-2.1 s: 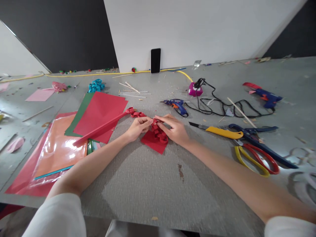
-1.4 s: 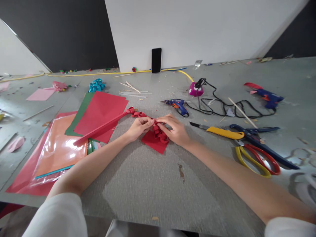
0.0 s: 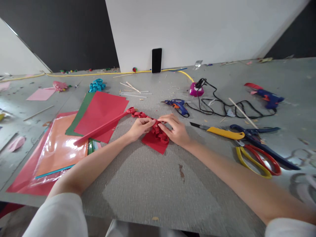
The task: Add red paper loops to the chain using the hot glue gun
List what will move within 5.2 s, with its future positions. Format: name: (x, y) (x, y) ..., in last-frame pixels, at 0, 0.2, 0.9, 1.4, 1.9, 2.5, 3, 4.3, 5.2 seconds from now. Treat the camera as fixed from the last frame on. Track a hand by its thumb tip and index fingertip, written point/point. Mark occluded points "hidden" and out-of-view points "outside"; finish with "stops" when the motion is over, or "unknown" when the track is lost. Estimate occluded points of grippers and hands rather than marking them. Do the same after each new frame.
left hand: (157, 120)/(151, 127) (158, 121)/(152, 128) (158, 125)/(155, 128) (159, 126)/(156, 128) (157, 125)/(154, 128) (157, 125)/(154, 128) (159, 125)/(155, 129) (160, 128)/(155, 131) (158, 123)/(154, 127)

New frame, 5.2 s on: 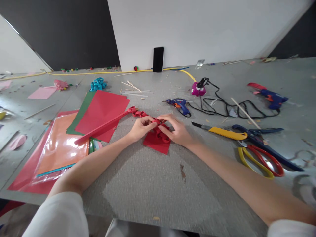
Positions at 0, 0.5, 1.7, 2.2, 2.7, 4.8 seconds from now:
left hand: (160, 123)/(155, 126) (161, 125)/(156, 127) (155, 122)/(149, 127) (155, 120)/(151, 124) (155, 119)/(151, 123) (152, 118)/(146, 121)
right hand: (160, 127)/(157, 120) (159, 128)/(156, 124) (156, 132)/(154, 118) (157, 130)/(155, 119) (157, 129)/(155, 119) unknown

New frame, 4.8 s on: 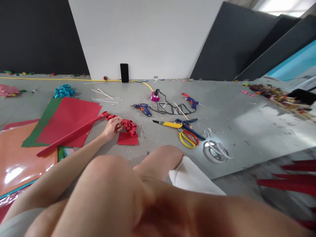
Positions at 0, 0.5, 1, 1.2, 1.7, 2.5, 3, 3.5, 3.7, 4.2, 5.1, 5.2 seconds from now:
left hand: (123, 120)/(119, 123) (123, 120)/(120, 123) (124, 118)/(120, 122) (127, 118)/(122, 122) (126, 120)/(119, 123) (125, 118)/(122, 123) (129, 121)/(126, 119) (129, 121)/(126, 122) (127, 120)/(125, 122) (128, 121)/(126, 117) (125, 121)/(125, 120) (126, 122)/(125, 120)

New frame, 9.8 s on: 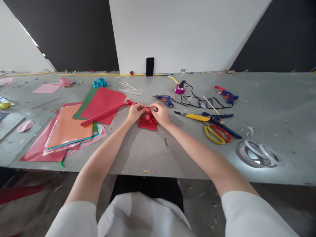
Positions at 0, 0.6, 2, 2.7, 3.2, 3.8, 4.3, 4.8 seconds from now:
left hand: (148, 109)/(146, 109) (142, 111)/(145, 110) stops

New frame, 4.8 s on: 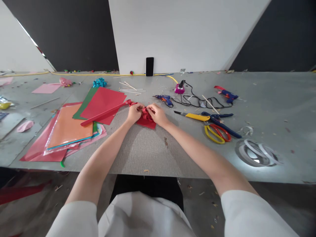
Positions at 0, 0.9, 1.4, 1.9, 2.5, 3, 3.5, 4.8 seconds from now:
red paper loop chain: (144, 111) (144, 111) (142, 108) (137, 110) (137, 115) stops
small red paper rectangle: (146, 123) (146, 123) (146, 123) (149, 123) (162, 112) (160, 110) (163, 115) (162, 114)
left hand: (141, 111)/(145, 110) (140, 111)/(145, 108) (133, 102)/(134, 103) (127, 98)/(127, 97) (157, 110)/(155, 113) (154, 107)/(154, 108) (164, 114)/(163, 119) (164, 115)/(161, 119)
right hand: (147, 109)/(146, 110) (147, 108)/(146, 109) (150, 105)/(150, 110) (150, 124)/(156, 122) (165, 108)/(166, 110) (169, 107)/(168, 108) (170, 107)/(166, 109) (165, 110)/(167, 118)

